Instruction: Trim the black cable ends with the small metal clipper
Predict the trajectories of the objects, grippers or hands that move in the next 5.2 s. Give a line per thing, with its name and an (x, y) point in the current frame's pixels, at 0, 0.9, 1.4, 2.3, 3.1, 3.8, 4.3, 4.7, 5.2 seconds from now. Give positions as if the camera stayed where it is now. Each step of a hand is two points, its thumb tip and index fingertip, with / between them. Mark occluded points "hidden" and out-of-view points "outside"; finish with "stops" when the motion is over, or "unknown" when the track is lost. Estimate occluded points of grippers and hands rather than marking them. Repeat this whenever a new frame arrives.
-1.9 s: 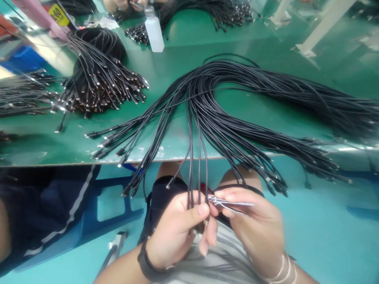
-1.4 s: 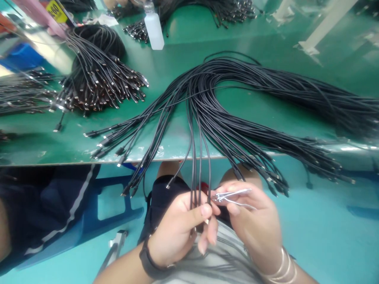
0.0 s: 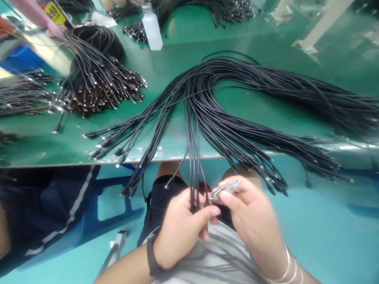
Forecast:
small metal clipper: (226, 189) (291, 165) (232, 195) (227, 193) (226, 199) (223, 207) (255, 188) (236, 200) (233, 201)
small bunch of black cables: (196, 162) (203, 163) (201, 164) (203, 164) (198, 164) (202, 166) (206, 165) (201, 166) (201, 165)
left hand: (220, 206)/(206, 208) (219, 214)/(210, 214) (211, 205)/(208, 211) (215, 208)/(210, 212) (221, 212)/(203, 212) (228, 219)/(218, 204) (218, 219)/(219, 222) (217, 212)/(214, 220) (218, 209)/(216, 218)
right hand: (218, 192)/(221, 192) (275, 165)/(286, 151) (227, 195)/(227, 186) (225, 188)/(224, 187) (220, 199)/(221, 197) (220, 211)/(218, 203) (248, 184)/(248, 180) (235, 195)/(234, 193) (223, 201)/(228, 198)

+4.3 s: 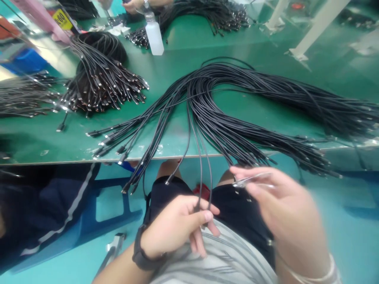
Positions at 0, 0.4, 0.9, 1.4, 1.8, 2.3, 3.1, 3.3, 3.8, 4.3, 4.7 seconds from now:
small metal clipper: (250, 181) (232, 191) (229, 192) (229, 191) (226, 194) (247, 181) (224, 188) (226, 188) (225, 191) (224, 195) (226, 194)
left hand: (216, 212)/(217, 215) (215, 205)/(212, 212) (216, 202)/(214, 210) (215, 202)/(214, 212) (221, 209)/(215, 221) (210, 202)/(217, 207) (207, 203)/(216, 216) (208, 202)/(218, 212) (220, 212)/(206, 213) (222, 210)/(199, 213) (222, 208)/(200, 213)
right hand: (243, 177)/(243, 174) (231, 187)/(230, 185) (220, 192)/(225, 189) (220, 189)/(224, 189) (228, 196)/(223, 188) (243, 178)/(242, 176) (217, 187)/(220, 186) (218, 186)/(219, 187) (220, 190)/(222, 187) (218, 193)/(219, 192) (218, 188)/(219, 189)

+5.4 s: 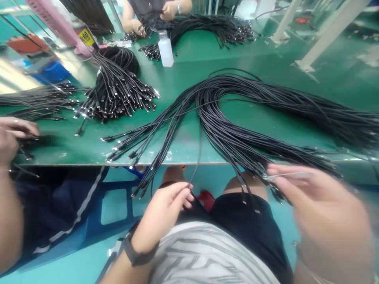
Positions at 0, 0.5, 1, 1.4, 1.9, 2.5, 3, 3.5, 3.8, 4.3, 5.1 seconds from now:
small metal clipper: (284, 177) (227, 176) (225, 175) (230, 176) (230, 179) (230, 181) (229, 177) (229, 182) (231, 181) (236, 174) (225, 178)
single black cable: (200, 150) (205, 147) (207, 144) (208, 144) (209, 142) (210, 143) (210, 144) (211, 145) (212, 144) (214, 145) (206, 148)
left hand: (188, 188)/(193, 188) (214, 189)/(219, 190) (214, 187)/(221, 190) (220, 186)/(220, 192) (212, 182)/(218, 191) (211, 181)/(218, 191) (212, 181)/(218, 191) (210, 181)/(217, 191) (211, 182)/(219, 192) (212, 180)/(224, 189) (218, 190)/(207, 197)
right hand: (273, 175)/(274, 170) (225, 175)/(226, 172) (220, 175)/(221, 172) (223, 173)/(224, 172) (219, 182)/(224, 174) (223, 182)/(228, 176) (222, 181)/(226, 172) (220, 189)/(226, 179) (222, 184)/(226, 176) (232, 175)/(235, 168) (220, 179)/(223, 174)

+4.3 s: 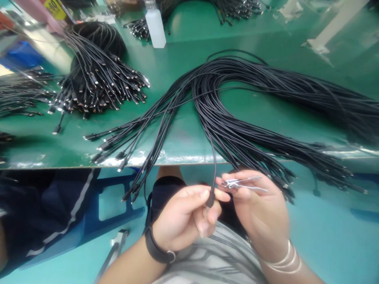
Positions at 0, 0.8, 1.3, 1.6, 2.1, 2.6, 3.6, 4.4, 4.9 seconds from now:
small metal clipper: (239, 183) (226, 187) (232, 192) (218, 182) (200, 168) (225, 157) (228, 154) (219, 151) (214, 151)
single black cable: (214, 151) (204, 152) (215, 154) hidden hidden hidden hidden hidden hidden
bunch of black cables: (151, 131) (151, 131) (151, 131) (151, 131) (156, 130) (149, 112) (140, 111) stops
single black cable: hidden hidden hidden hidden hidden hidden (173, 117) (192, 123) (195, 124)
left hand: (212, 190)/(225, 200) (218, 197)/(205, 205) (226, 207)/(224, 206) (156, 123)/(137, 101) (161, 135)/(156, 130) (153, 124)/(149, 117) (167, 145)/(156, 151) (208, 163)/(208, 168) (209, 163)/(210, 166)
right hand: (234, 184)/(239, 176) (220, 187)/(224, 183) (228, 192)/(225, 188) unknown

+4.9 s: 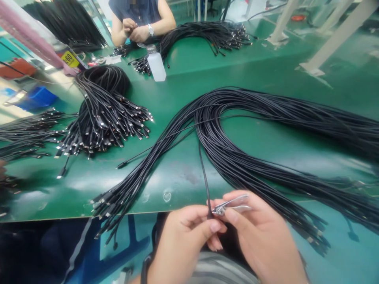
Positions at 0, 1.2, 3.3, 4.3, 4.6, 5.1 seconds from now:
small metal clipper: (229, 206) (229, 207) (200, 264) (205, 234) (217, 233) (225, 239)
bunch of black cables: (148, 164) (148, 164) (148, 191) (161, 205) (170, 199) (187, 204)
single black cable: (203, 170) (202, 171) (221, 184) stops
left hand: (224, 221)/(226, 226) (219, 218)/(213, 227) (162, 188)/(150, 184) (161, 252)/(173, 234) (184, 254)/(186, 254) outside/(222, 277)
right hand: (223, 206)/(224, 201) (224, 205)/(225, 203) (195, 267)/(191, 248) (195, 241)/(196, 235) (210, 237)/(209, 220) (230, 243)/(222, 225)

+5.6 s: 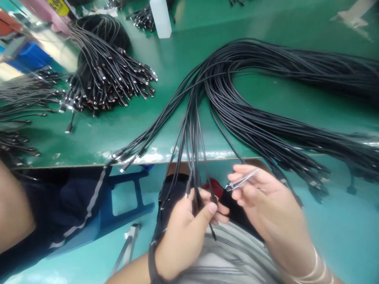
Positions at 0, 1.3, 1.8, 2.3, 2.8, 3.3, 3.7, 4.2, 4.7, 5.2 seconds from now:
small metal clipper: (240, 182) (236, 186) (245, 184) (241, 192) (235, 191) (237, 190) (278, 161) (229, 168) (233, 171) (240, 171)
bunch of black cables: (192, 146) (190, 144) (194, 144) (192, 143) (192, 143) (198, 145) (197, 145) (196, 140) (196, 140) (199, 140)
left hand: (216, 199)/(210, 199) (218, 199)/(215, 202) (224, 209)/(219, 203) (229, 207)/(208, 208) (227, 203)/(208, 207) (241, 216)/(225, 205) (215, 184)/(212, 178) (216, 184)/(213, 184) (219, 182)/(218, 184) (222, 186)/(221, 185)
right hand: (237, 181)/(237, 167) (234, 185)/(233, 182) (241, 183)/(240, 181) (238, 194)/(238, 190) (229, 191)/(231, 189) (236, 192)/(229, 187) (275, 166)/(278, 161) (227, 166)/(226, 164) (232, 169)/(230, 168) (240, 167)/(237, 168)

